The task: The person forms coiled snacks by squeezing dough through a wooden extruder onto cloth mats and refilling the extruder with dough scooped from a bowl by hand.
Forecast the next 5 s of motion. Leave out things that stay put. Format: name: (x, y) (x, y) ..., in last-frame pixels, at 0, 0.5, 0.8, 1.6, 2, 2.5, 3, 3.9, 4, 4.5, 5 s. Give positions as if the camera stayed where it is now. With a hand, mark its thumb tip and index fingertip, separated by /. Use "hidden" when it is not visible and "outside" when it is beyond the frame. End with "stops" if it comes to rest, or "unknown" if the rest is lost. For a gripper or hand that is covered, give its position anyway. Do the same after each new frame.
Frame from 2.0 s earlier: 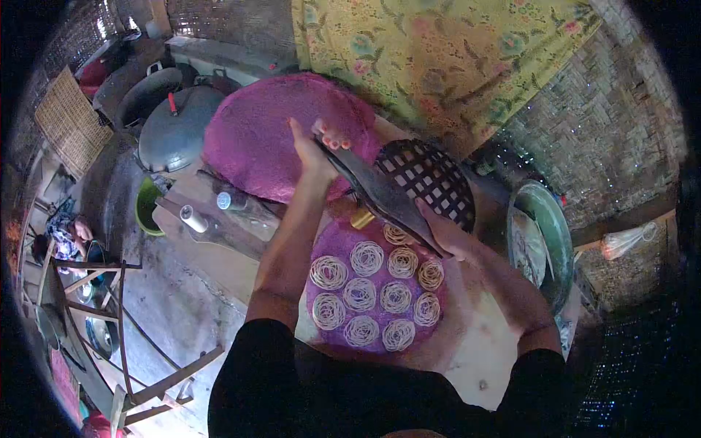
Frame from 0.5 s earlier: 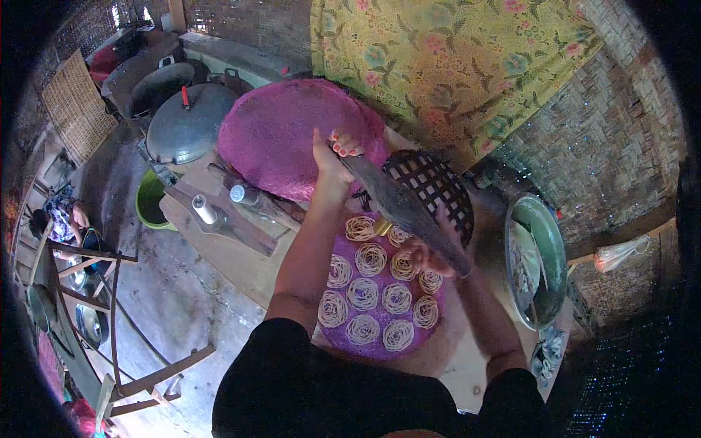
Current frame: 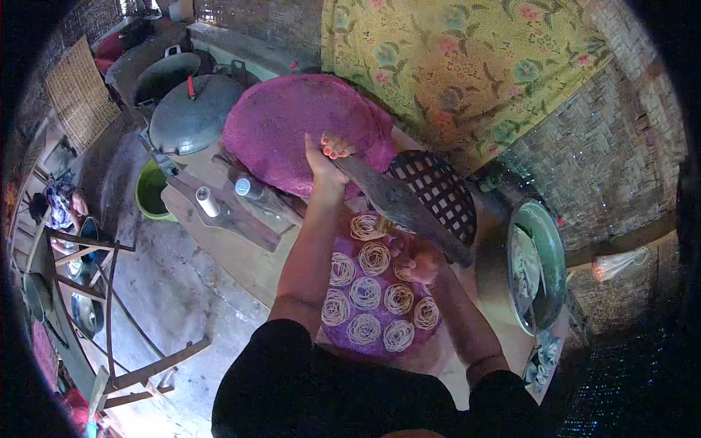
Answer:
wooden extruder handle with brass barrel: (392, 216) (379, 211) (373, 212) (362, 206) (353, 259) (437, 368) (514, 354) (261, 269) (253, 280) (210, 258) (493, 246)
wooden extruder plunger: (396, 200) (379, 196) (372, 199) (362, 195) (369, 240) (472, 359) (606, 417) (363, 292) (351, 293) (299, 284) (382, 305)
wooden dough spatula: hidden hidden hidden hidden hidden (533, 309) (533, 309) (533, 309) (533, 309) (535, 299) (572, 293)
left hand: (307, 131)/(319, 142) (268, 113)/(284, 129) (260, 113)/(277, 130) (233, 96)/(260, 116) (378, 297)/(366, 266) (444, 354)/(447, 330) (471, 401)/(492, 376) (317, 269)/(307, 253) (314, 264)/(302, 257) (254, 257)/(238, 243) (490, 256)/(493, 228)
right hand: (421, 224)/(392, 234) (416, 218)/(391, 225) (415, 214)/(391, 218) (398, 207)/(389, 192) (445, 305)/(453, 247) (505, 377)/(511, 313) unknown

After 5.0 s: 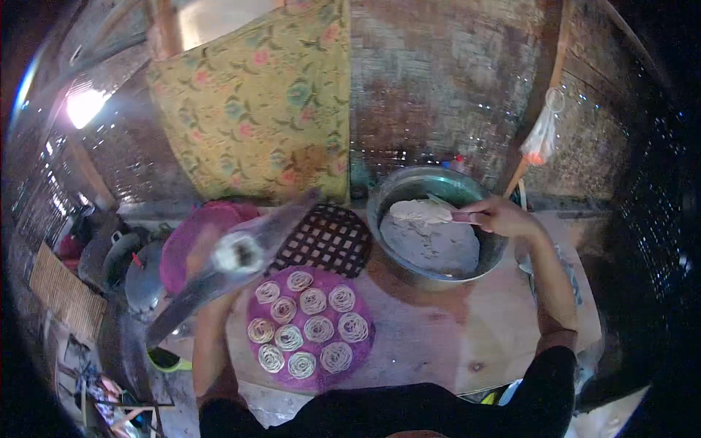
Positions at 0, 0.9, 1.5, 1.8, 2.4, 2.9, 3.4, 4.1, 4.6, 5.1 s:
wooden extruder handle with brass barrel: (238, 254) (326, 197) (347, 186) (344, 184) (346, 268) (318, 289) (317, 318) (322, 365) (222, 254) (206, 249)
wooden extruder plunger: (229, 327) (316, 274) (272, 263) (273, 249) (261, 177) (441, 280) (394, 310) (346, 346) (202, 260) (191, 262)
wooden dough spatula: (447, 215) (402, 182) (397, 211) (377, 228) (455, 247) stops
left hand: (242, 261)/(221, 246) (349, 212)/(343, 194) (377, 204)/(365, 173) (362, 200)/(351, 172) (271, 202)/(279, 206) (338, 302)/(336, 282) (342, 355)/(338, 326) (322, 413)/(329, 388) (202, 352)/(196, 342) (228, 340)/(230, 331)
right hand: (471, 219)/(462, 215) (454, 264)/(443, 225) (429, 261)/(427, 231) (409, 278)/(404, 245) (392, 273)/(352, 288) (427, 315)/(443, 265) (384, 375)/(411, 297) (352, 382)/(358, 348) (209, 289)/(218, 259) (258, 285)/(263, 281)

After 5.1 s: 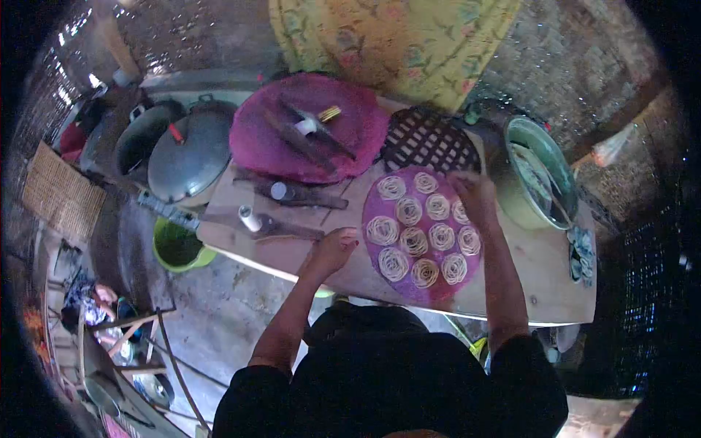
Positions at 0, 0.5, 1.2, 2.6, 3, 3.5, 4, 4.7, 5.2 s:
wooden extruder handle with brass barrel: (318, 124) (318, 124) (318, 124) (318, 124) (318, 124) (318, 124) (318, 124) (314, 121) (455, 91)
wooden extruder plunger: (298, 137) (298, 137) (298, 137) (298, 137) (298, 137) (298, 137) (298, 137) (292, 136) (482, 85)
round pink mesh mat: (423, 234) (415, 234) (416, 232) (539, 277) (540, 276) (558, 271) (565, 272) stops
crumpled blue-grey rag: (580, 254) (580, 254) (580, 254) (593, 244) stops
left hand: (356, 243)/(354, 231) (362, 207)/(362, 190) (363, 199)/(358, 204) (527, 271)/(522, 269) (530, 273)/(527, 273) (548, 247)/(543, 244) (557, 293)/(566, 278) (279, 218)/(263, 198) (344, 151)/(331, 128)
right hand: (451, 183)/(452, 179) (495, 271)/(494, 268) (481, 255)/(480, 259) (593, 243)/(604, 237) (570, 276)/(570, 277) (581, 289)/(581, 289) (558, 267)/(549, 267) (308, 169)/(333, 121) (485, 160)/(475, 131)

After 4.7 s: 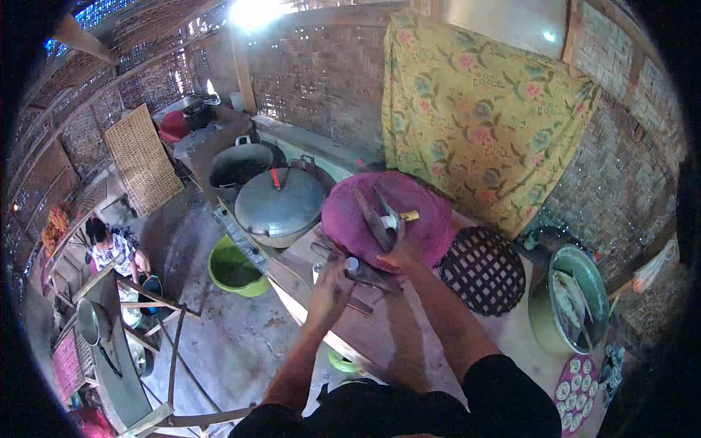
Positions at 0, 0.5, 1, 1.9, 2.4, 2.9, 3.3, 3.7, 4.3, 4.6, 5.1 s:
wooden extruder handle with brass barrel: (396, 218) (509, 219) (594, 340) (549, 363) (621, 372) hidden hidden (606, 392) (496, 363) (463, 358) (464, 360)
wooden extruder plunger: (376, 224) (527, 218) (609, 357) (592, 362) (629, 385) hidden hidden hidden (537, 355) (489, 350) (488, 353)
round pink mesh mat: (386, 219) (387, 217) (472, 298) (521, 365) (488, 351) (548, 314) (484, 355) (475, 363) stops
left hand: (350, 282)/(343, 263) (413, 250)/(408, 228) (492, 344)/(496, 343) (584, 302)/(584, 275) (453, 386)/(468, 372) (515, 275)/(520, 269) (483, 302)/(485, 297) (516, 310)/(518, 289) (532, 269)/(551, 277) (465, 279)/(482, 288) (452, 274)/(472, 284)
right hand: (381, 255)/(412, 223) (513, 278)/(513, 255) (568, 400)/(582, 370) (565, 411)/(567, 363) (598, 423)/(602, 374) unknown

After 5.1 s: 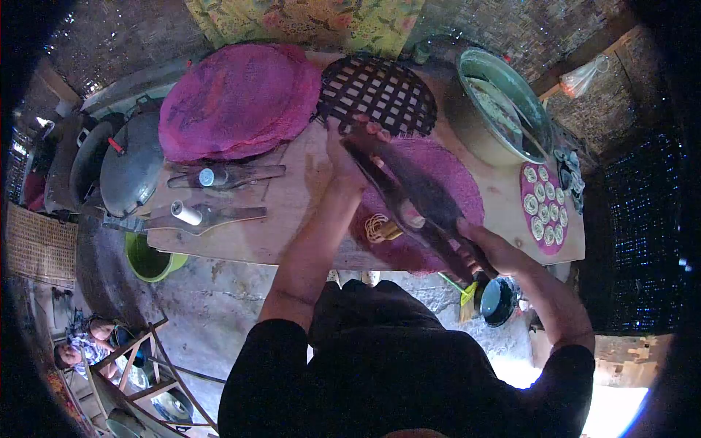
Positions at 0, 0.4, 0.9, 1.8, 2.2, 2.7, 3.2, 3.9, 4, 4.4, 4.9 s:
wooden extruder handle with brass barrel: (403, 218) (404, 219) (418, 222) (388, 175) (396, 174) (399, 162) (417, 162) (404, 148) (398, 141) (359, 153) (285, 245)
wooden extruder plunger: (430, 199) (426, 202) (432, 200) (415, 159) (409, 154) (411, 142) (427, 146) (411, 130) (402, 120) (365, 139) (301, 234)
left hand: (328, 117)/(360, 118) (325, 113)/(358, 116) (348, 123)/(358, 129) (295, 73)/(330, 77) (316, 98)/(344, 97) (312, 82)/(339, 84) (333, 83)/(357, 90) (311, 96)/(326, 95) (299, 93)/(315, 93) (206, 88)/(236, 92) (127, 256)/(214, 258)
right hand: (463, 219)/(449, 249) (457, 225)/(446, 255) (468, 202)/(430, 223) (465, 162)/(424, 188) (434, 160)/(426, 195) (443, 152)/(439, 188) (459, 158)/(459, 191) (421, 157)/(402, 164) (410, 157)/(394, 166) (382, 179)/(373, 167) (409, 196)/(407, 192)

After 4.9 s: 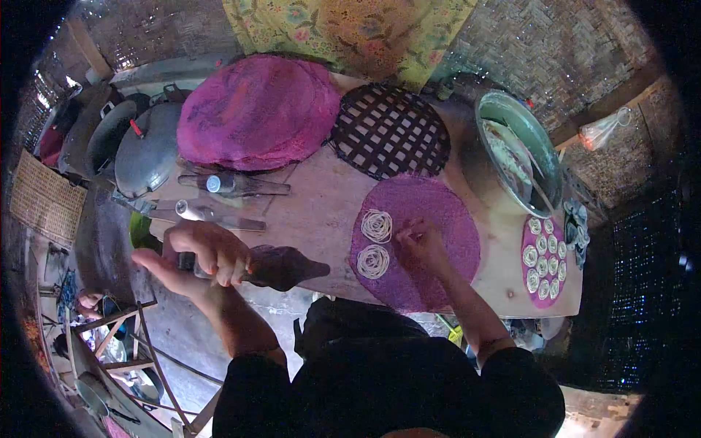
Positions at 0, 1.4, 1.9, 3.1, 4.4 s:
wooden extruder handle with brass barrel: (263, 274) (286, 275) (405, 168) (431, 182) (469, 170)
wooden extruder plunger: (279, 266) (300, 265) (432, 154) (439, 167) (481, 161)
left hand: (126, 256)/(200, 272) (152, 244)/(240, 257) (315, 60)/(357, 77) (358, 105)/(378, 119) (408, 212)/(408, 179)
right hand: (405, 235)/(404, 231) (381, 212)/(373, 205) (470, 173)/(438, 198) (466, 181)/(469, 214) (505, 185)/(493, 210)

